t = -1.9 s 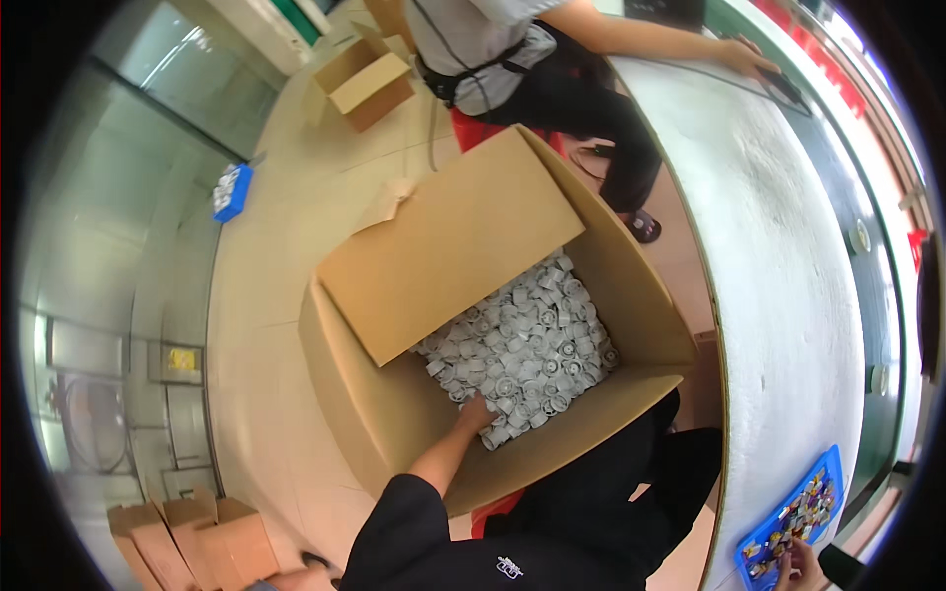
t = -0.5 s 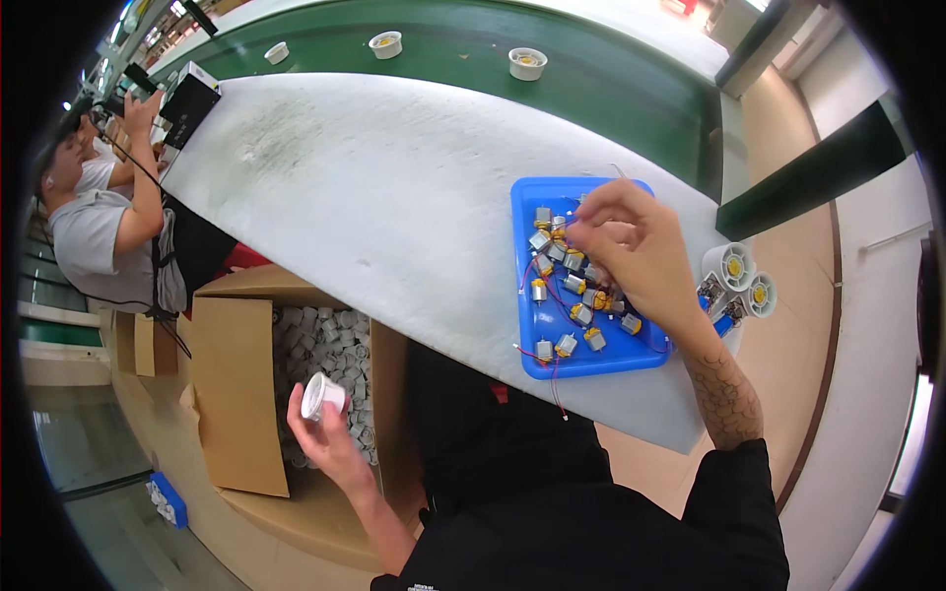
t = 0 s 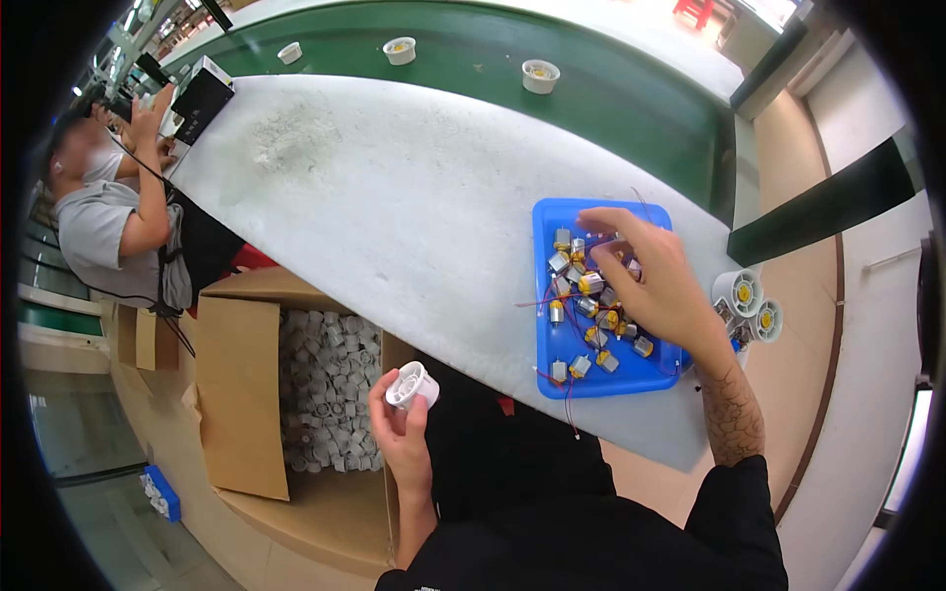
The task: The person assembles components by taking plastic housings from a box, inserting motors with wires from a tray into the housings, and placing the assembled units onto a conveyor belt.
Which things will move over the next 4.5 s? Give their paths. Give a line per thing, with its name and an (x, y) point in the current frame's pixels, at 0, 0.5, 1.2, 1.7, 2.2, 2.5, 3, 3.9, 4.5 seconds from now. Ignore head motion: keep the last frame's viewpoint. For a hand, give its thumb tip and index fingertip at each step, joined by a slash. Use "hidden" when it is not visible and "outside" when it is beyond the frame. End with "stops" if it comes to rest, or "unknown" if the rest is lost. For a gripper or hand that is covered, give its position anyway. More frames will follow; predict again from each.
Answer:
white round plastic housing: (411, 387) (402, 383) (430, 381) (442, 382) (446, 329) (444, 325) (427, 337) stops
small motor with wires: hidden hidden hidden hidden (471, 314) (454, 320) (443, 336) (434, 333) (435, 337)
left hand: (423, 400)/(395, 373) (429, 399)/(368, 354) (470, 405)/(398, 352) (472, 412)/(414, 358) (458, 355)/(430, 311) (441, 352)/(427, 329) (419, 352)/(411, 343) (436, 351)/(423, 340) (431, 355)/(419, 348)
right hand: (597, 260)/(584, 236) (592, 291)/(590, 283) (531, 387)/(506, 368) (526, 409)/(491, 394) (475, 351)/(451, 336) (463, 330)/(451, 312) (463, 344)/(448, 328) (456, 339)/(445, 324) (441, 349)/(447, 334)

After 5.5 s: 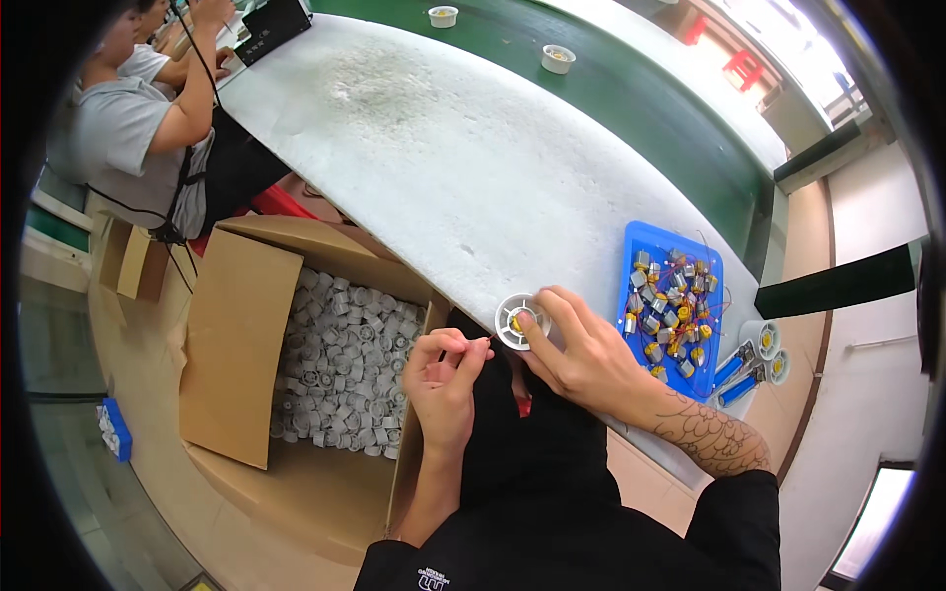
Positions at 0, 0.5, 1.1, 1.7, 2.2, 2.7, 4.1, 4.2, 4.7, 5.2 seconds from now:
white round plastic housing: (520, 321) (614, 141) (605, 83) stops
small motor with wires: (519, 322) (613, 139) (606, 80) stops
small motor with wires: hidden hidden hidden hidden (753, 320) (720, 250) (692, 246) stops
left hand: (482, 347)/(460, 345) (385, 362)/(359, 337) (425, 430)/(415, 419) (429, 453)/(419, 442) (429, 457)/(421, 444) (409, 425)/(401, 422) (587, 258)/(583, 228) (578, 253)/(575, 225) (576, 269)/(578, 242) (576, 263)/(570, 218)
right hand: (531, 348)/(532, 315) (602, 158)/(619, 143) (669, 227)/(676, 216) (666, 340)/(670, 330) (764, 317)/(754, 310) (730, 246)/(716, 221) unknown

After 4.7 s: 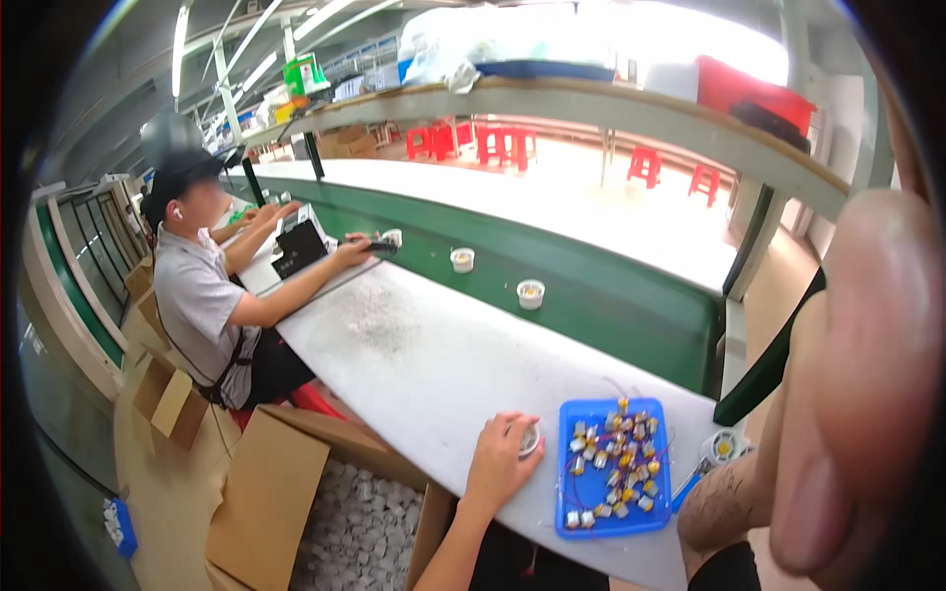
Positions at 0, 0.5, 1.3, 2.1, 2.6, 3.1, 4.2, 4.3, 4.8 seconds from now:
white round plastic housing: (526, 437) (518, 429) (513, 432) (517, 436) (533, 447) (542, 439) stops
small motor with wires: hidden hidden hidden (606, 421) (584, 428) (563, 434) (556, 436) (550, 436) (546, 437)
left hand: (539, 443)/(535, 422) (539, 438)/(526, 405) (532, 448)/(509, 410) (527, 454)/(511, 412) (531, 465)/(529, 421) (534, 462)/(531, 419) (529, 455)/(527, 435) stops
right hand: outside (699, 482)/(673, 394) (616, 429)/(610, 427) (582, 417)/(572, 421) (553, 457)/(556, 458) (554, 445)/(554, 434) stops

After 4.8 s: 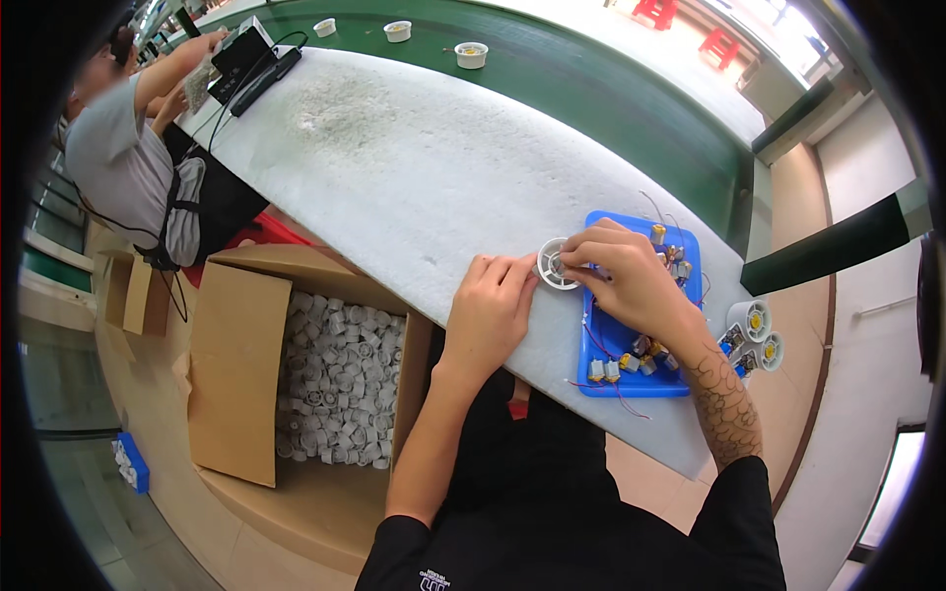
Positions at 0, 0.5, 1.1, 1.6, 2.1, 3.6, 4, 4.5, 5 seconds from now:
white round plastic housing: (560, 263) (560, 264) (559, 263) (632, 103) (562, 93) stops
small motor with wires: (563, 264) (564, 263) (563, 262) hidden hidden (556, 102) stops
white round plastic housing: hidden hidden hidden hidden hidden (441, 372) (475, 366) (482, 367) (496, 294)
left hand: (533, 282)/(535, 257) (500, 289)/(499, 289) (518, 275)/(532, 281) (358, 444)/(347, 440) (410, 450)/(405, 442) (472, 396)/(405, 341) (420, 382)/(471, 333) (436, 368)/(470, 337) (505, 330)/(497, 293)
right hand: (574, 276)/(573, 264) (564, 296)/(561, 270) (571, 291)/(563, 264) (636, 106)/(654, 97) (717, 290)/(718, 281) (541, 347)/(532, 329) (551, 385)/(529, 357) (535, 388)/(515, 373) (502, 300)/(515, 295)

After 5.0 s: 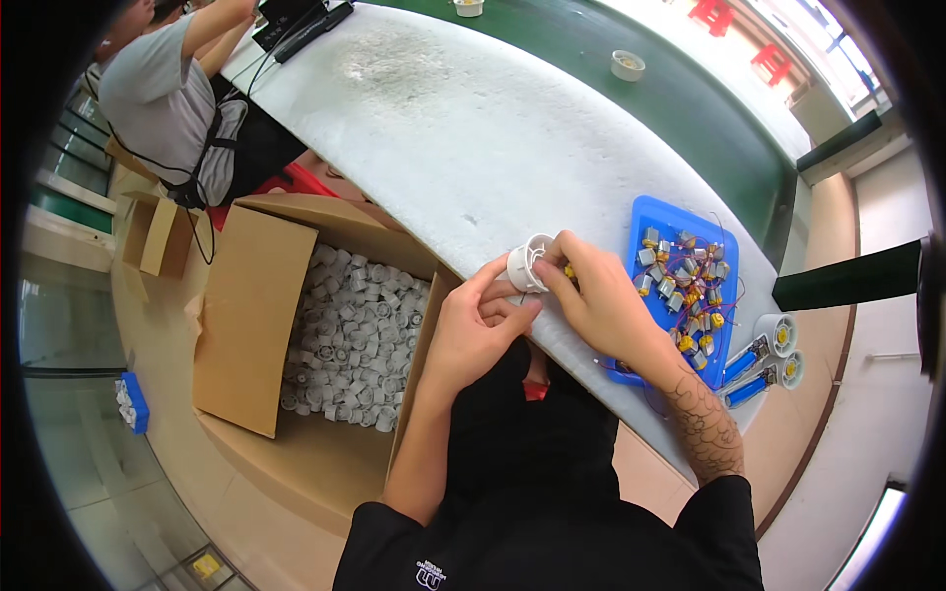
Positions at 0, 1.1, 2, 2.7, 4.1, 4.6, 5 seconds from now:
white round plastic housing: (534, 264) (496, 273) (498, 268) (508, 270) (679, 87) (658, 85) (658, 85)
small motor with wires: (571, 270) (516, 277) (497, 268) (502, 268) hidden hidden hidden
left hand: (538, 302)/(534, 264) (496, 313)/(487, 311) (505, 299)/(486, 312) (508, 301)/(493, 315) (384, 335)/(381, 330) (420, 416)/(402, 405) (443, 424)/(436, 411)
right hand: (540, 271)/(553, 268) (524, 289)/(525, 274) (551, 285)/(533, 262) (554, 290)/(534, 270) (688, 103)/(698, 102) (746, 214)/(760, 197) (751, 331)/(755, 305)

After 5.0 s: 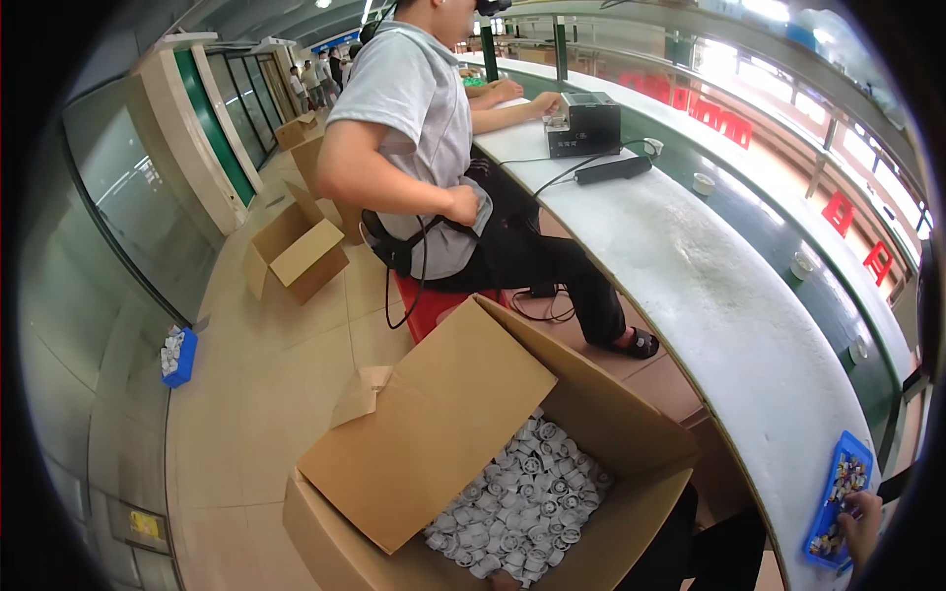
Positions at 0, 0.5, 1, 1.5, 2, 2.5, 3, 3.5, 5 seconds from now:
white round plastic housing: hidden hidden (684, 515) (772, 497) (785, 505) (781, 491) (776, 481) stops
small motor with wires: hidden hidden hidden (852, 507) (827, 508) (803, 507) (804, 490) (799, 493) (796, 474)
left hand: (518, 583)/(516, 569) (527, 575)/(500, 566) (695, 526)/(684, 494) (750, 496)/(774, 471) (777, 501)/(778, 490) (764, 483)/(762, 485) (765, 495)/(758, 479) (761, 490)/(755, 479) (754, 497)/(746, 502)
right hand: (849, 525)/(858, 504) (875, 486)/(874, 492) (847, 458)/(828, 450) (836, 501)/(837, 490) (805, 529)/(810, 514) (786, 513)/(793, 501) (785, 494)/(788, 485) (787, 491)/(784, 483) (796, 487)/(798, 467)

